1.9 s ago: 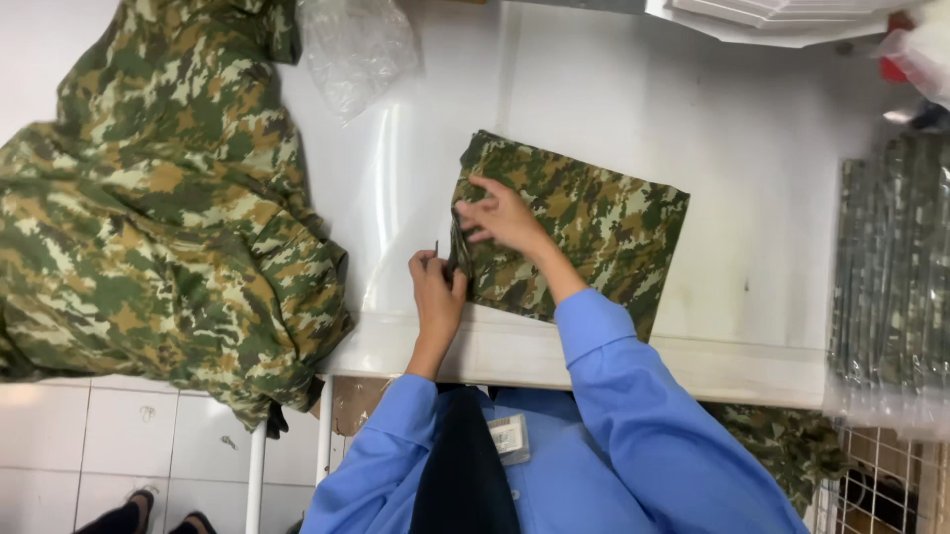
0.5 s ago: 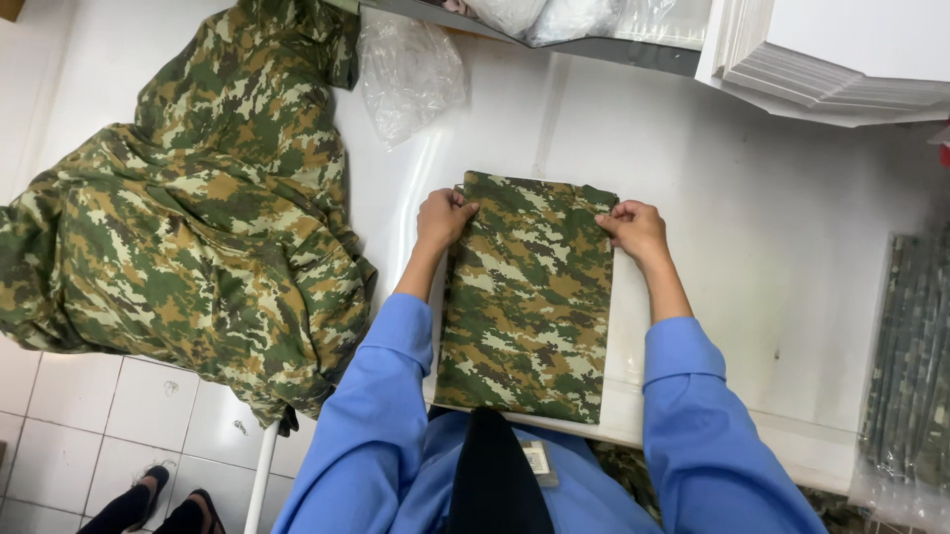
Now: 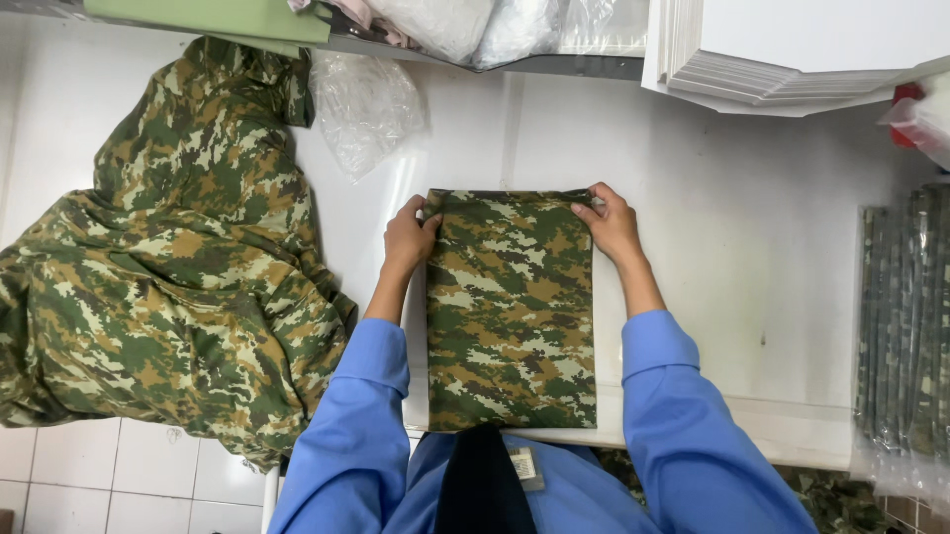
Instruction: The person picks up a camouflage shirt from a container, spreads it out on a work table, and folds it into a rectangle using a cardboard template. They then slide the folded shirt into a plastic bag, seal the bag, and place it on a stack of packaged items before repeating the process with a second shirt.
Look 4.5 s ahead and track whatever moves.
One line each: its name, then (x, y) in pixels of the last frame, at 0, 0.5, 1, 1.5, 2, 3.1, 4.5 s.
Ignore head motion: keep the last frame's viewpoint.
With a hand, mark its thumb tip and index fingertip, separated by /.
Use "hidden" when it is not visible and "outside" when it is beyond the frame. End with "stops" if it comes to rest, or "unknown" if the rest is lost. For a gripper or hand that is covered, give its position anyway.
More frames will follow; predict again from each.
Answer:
folded camouflage shirt with cardboard insert: (511, 309) (513, 305) (511, 304) (512, 304) (511, 307) (504, 309) (569, 272)
left hand: (441, 225)/(432, 218) (447, 210)/(431, 204) (444, 225)/(420, 205) (444, 220)/(445, 204) (450, 215)/(445, 213) (443, 220)/(442, 208) (528, 387)/(531, 345)
right hand: (572, 212)/(576, 205) (570, 211)/(590, 185) (576, 222)/(599, 207) (575, 224)/(573, 201) (576, 213)/(587, 205) (518, 148)/(518, 141) (558, 360)/(577, 317)

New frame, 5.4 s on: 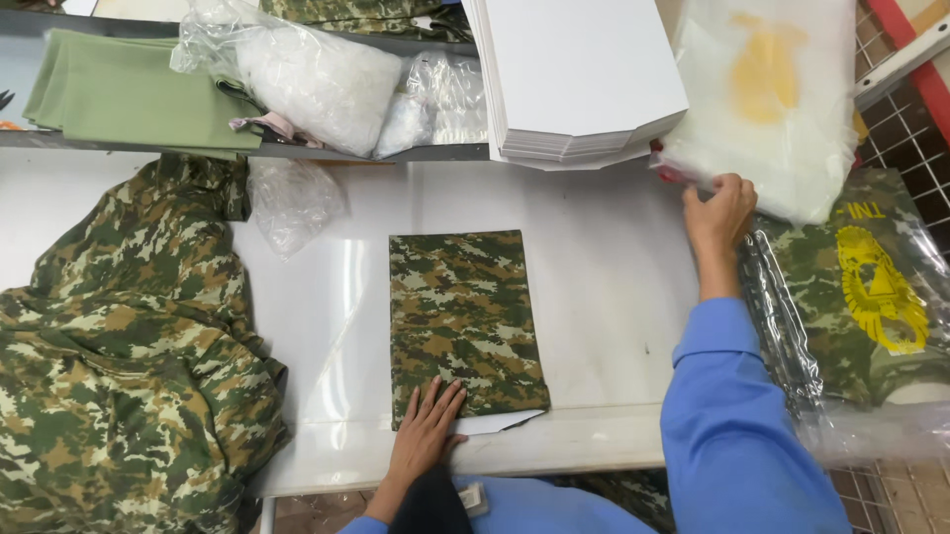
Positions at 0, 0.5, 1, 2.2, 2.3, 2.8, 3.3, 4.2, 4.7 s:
clear plastic bag with yellow emblem: (764, 96) (777, 86) (774, 87) (469, 340) (458, 344) (396, 285) (401, 318) (417, 321) (420, 324)
left hand: (473, 441)/(468, 394) (467, 425)/(463, 386) (457, 416)/(452, 382) (445, 387)/(445, 381) (407, 396)/(417, 392) (336, 399)/(366, 380) (462, 387)/(461, 387) (448, 350)/(457, 342) (478, 337)/(486, 319)
right hand: (692, 193)/(714, 188) (730, 155)/(725, 162) (743, 120)/(737, 116) (436, 386)/(438, 390) (431, 425)/(426, 407) (488, 347)/(484, 351) (498, 374)/(506, 343) (497, 372)/(502, 380) (492, 356)/(486, 339)

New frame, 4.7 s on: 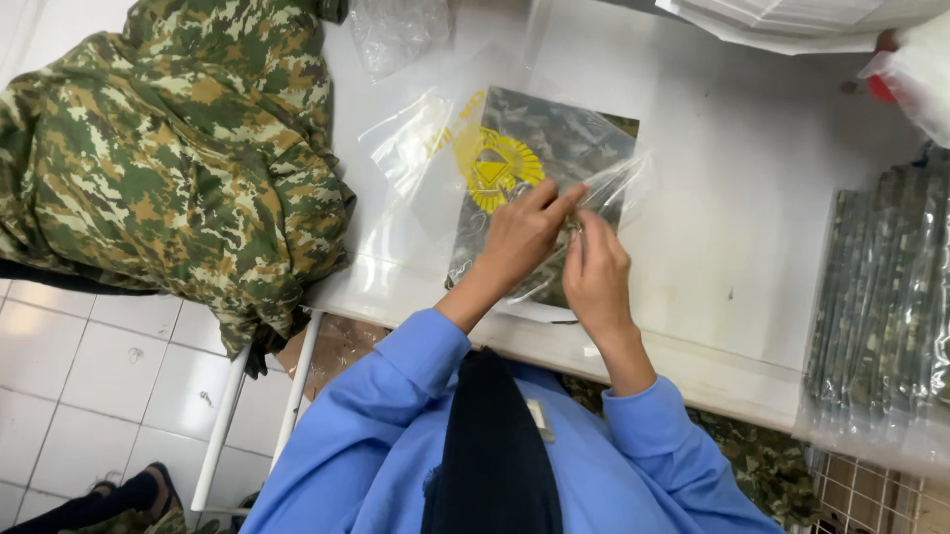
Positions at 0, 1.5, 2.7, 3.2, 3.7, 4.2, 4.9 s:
clear plastic bag with yellow emblem: (512, 178) (551, 182) (543, 55) (571, 127) (583, 102) (548, 95) (581, 85)
left hand: (568, 214)/(585, 196) (483, 293)/(494, 259) (497, 119)/(499, 112) (538, 198)/(528, 166) (585, 100)/(583, 96) (623, 159)/(621, 155) (654, 183)/(651, 181)
right hand: (580, 238)/(578, 217) (582, 320)/(570, 278) (572, 127)/(577, 89) (598, 182)/(604, 160) (607, 187)/(603, 165) (649, 198)/(668, 196) (643, 193)/(660, 193)

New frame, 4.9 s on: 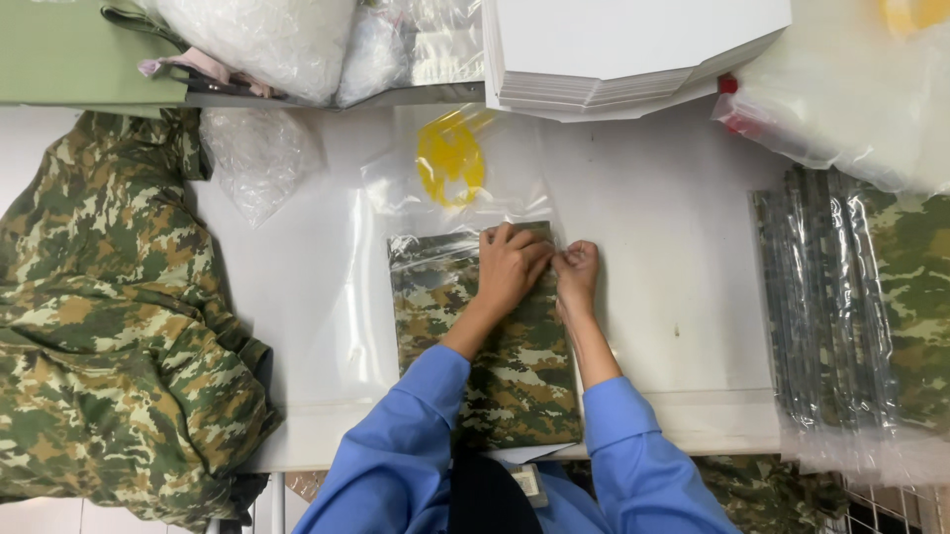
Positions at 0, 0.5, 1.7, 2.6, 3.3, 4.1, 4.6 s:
folded camouflage shirt with cardboard insert: (482, 341) (482, 341) (512, 278) (452, 326) (481, 281) (458, 297) (473, 331)
clear plastic bag with yellow emblem: (454, 181) (461, 190) (497, 256) (454, 312) (490, 279) (464, 299) (475, 333)
left hand: (553, 262)/(550, 259) (402, 292)/(398, 291) (512, 419)/(515, 419) (612, 346)/(608, 353) (522, 427)/(522, 433) (381, 372)/(430, 381) (447, 467)/(421, 462)
right hand: (555, 258)/(571, 254) (561, 268)/(559, 262) (565, 347)/(569, 336) (551, 392)/(540, 403) (536, 356)/(545, 361) (490, 459)/(481, 442) (517, 413)/(509, 404)

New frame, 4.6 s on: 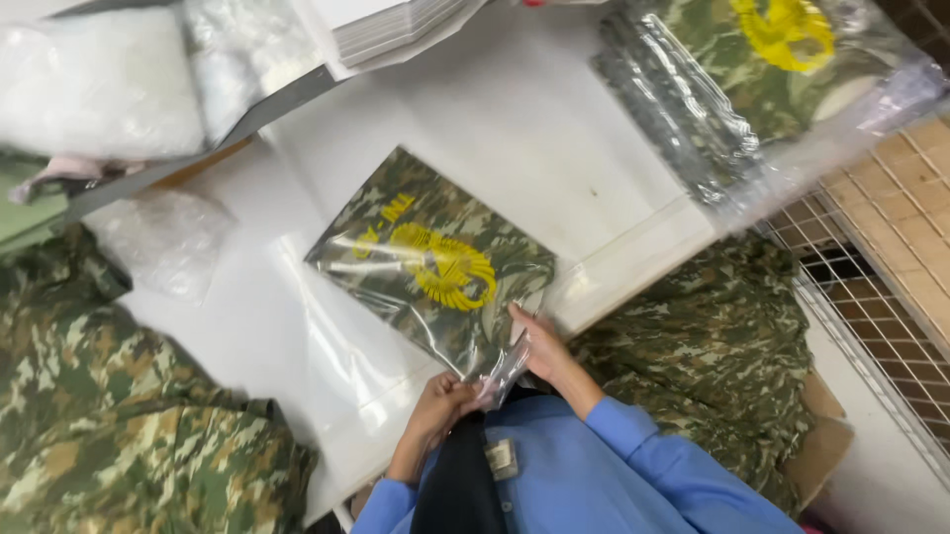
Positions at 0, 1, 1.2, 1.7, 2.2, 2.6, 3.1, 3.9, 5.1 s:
folded camouflage shirt with cardboard insert: (435, 263) (785, 46) (804, 4) outside outside outside outside hidden hidden
clear plastic bag with yellow emblem: (439, 268) (792, 52) (806, 9) outside outside outside outside hidden hidden
unfolded camouflage shirt: (712, 356) (712, 356) (712, 356) (712, 356) (712, 356) (712, 356) (712, 356) (712, 356) (760, 354)
left hand: (482, 393)/(458, 401) (711, 71)/(667, 90) (713, 30)/(668, 39) (704, 39)/(658, 25) (691, 65)/(650, 48) (717, 39)/(657, 58) (704, 53)/(650, 64) (625, 367)/(630, 373) (651, 397)/(649, 345)
right hand: (510, 313)/(501, 314) (855, 87)/(895, 106) (842, 66)/(872, 80) outside (746, 5)/outside outside (762, 8)/outside (630, 351)/(627, 352) (703, 370)/(690, 379)

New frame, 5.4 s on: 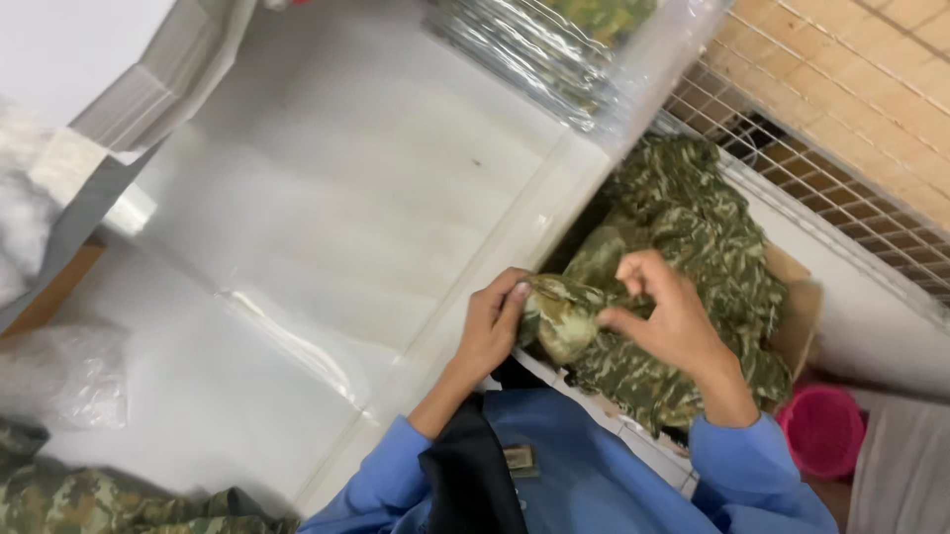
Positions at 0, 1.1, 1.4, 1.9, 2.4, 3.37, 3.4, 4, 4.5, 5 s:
unfolded camouflage shirt: (661, 289) (216, 316) (291, 296) (345, 279) stops
white cardboard template sheet: outside outside outside outside outside outside outside outside outside (171, 332)
left hand: (529, 294)/(550, 292) outside outside (208, 356)/(162, 362) (190, 318)/(145, 314) (361, 381)/(312, 369) (366, 381)/(319, 368) (369, 381)/(325, 368) (344, 393)/(306, 384) (340, 398)/(304, 379)
right hand: (609, 314)/(616, 285) (573, 70)/(560, 81) (530, 193)/(510, 184) (393, 147)/(397, 126) (356, 121)/(356, 91) (116, 153)/(88, 158) (123, 166)/(95, 171) (138, 97)/(89, 56) (65, 28)/(78, 33) (223, 469)/(193, 458)

